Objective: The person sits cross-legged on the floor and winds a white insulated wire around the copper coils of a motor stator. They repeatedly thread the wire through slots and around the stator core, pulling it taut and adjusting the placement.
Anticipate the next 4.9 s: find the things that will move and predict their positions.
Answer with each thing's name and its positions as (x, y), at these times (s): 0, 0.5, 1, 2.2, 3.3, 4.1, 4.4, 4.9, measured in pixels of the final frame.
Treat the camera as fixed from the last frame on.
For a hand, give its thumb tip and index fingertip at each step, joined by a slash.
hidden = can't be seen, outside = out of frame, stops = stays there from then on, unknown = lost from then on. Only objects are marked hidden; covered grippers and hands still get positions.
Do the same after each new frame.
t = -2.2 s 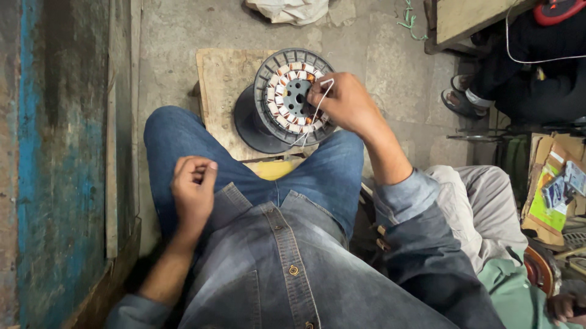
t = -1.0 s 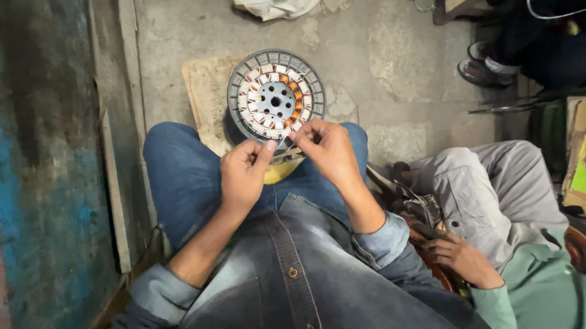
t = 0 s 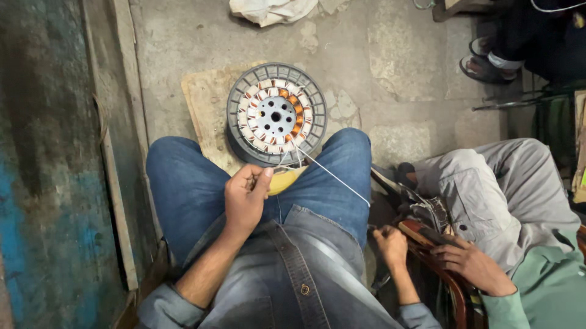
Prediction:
white insulated wire: (328, 171) (330, 178) (310, 167) (308, 180) (317, 177) (328, 185) (316, 184) (303, 190)
left hand: (270, 169)/(270, 179) (280, 181)/(273, 174) (289, 156)/(294, 138) (287, 157)/(287, 142) (324, 210)/(322, 186) (307, 245)/(280, 250) (306, 224)/(302, 202) (303, 220)/(291, 223)
right hand: (368, 224)/(374, 227) (453, 239)/(458, 245) (315, 177)/(312, 164) (337, 186)/(337, 203) (325, 200)/(320, 194) (348, 186)/(341, 175) (310, 217)/(301, 207) (329, 175)/(322, 163)

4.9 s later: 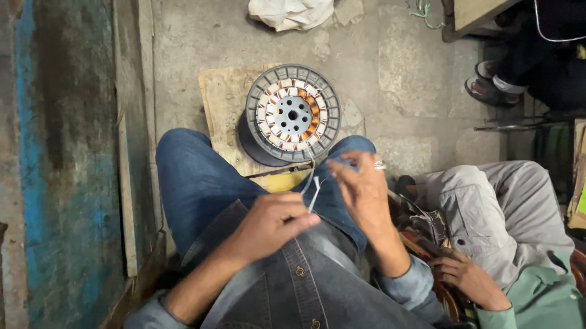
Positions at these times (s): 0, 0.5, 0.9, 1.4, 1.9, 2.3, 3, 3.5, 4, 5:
white insulated wire: (316, 187) (350, 184) (331, 176) (330, 132) (308, 153) (309, 163) (304, 164) (329, 185) (316, 192) (311, 183)
left hand: (313, 216)/(301, 218) (312, 186)/(308, 184) (306, 176)/(309, 192) (248, 179)/(249, 180) (253, 184)/(248, 181) (261, 182)/(255, 178) (266, 180)/(259, 168) (277, 166)/(284, 186) (272, 182)/(264, 166) (288, 187)/(282, 190)
right hand: (340, 176)/(334, 163) (332, 172)/(337, 163) (319, 160)/(322, 156) (316, 119)/(306, 110) (317, 133)/(309, 117) (312, 162)/(323, 147) (289, 158)/(293, 153) (370, 168)/(367, 166) (327, 192)/(322, 186) (316, 183)/(316, 175)

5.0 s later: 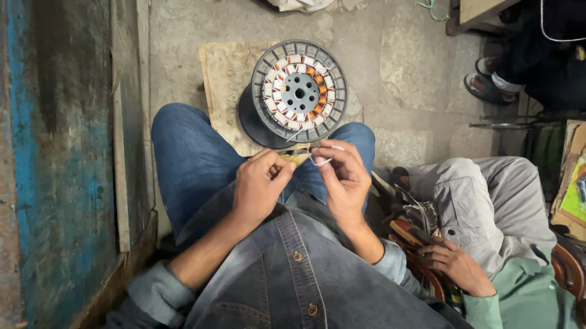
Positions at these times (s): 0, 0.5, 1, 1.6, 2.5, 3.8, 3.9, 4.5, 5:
white insulated wire: (316, 162) (316, 159) (312, 155) (329, 119) (329, 119) (327, 122) (325, 121) (321, 111) (324, 107)
left hand: (292, 164)/(286, 167) (298, 164)/(285, 172) (298, 163)/(286, 172) (278, 164)/(272, 169) (271, 162)/(268, 168) stops
right hand: (321, 161)/(321, 153) (321, 161)/(320, 153) (320, 167)/(317, 157) (337, 96)/(328, 83) (334, 94)/(316, 84) (329, 98)/(312, 91) (325, 99)/(309, 92) (317, 84)/(306, 80) (317, 74)/(302, 70)

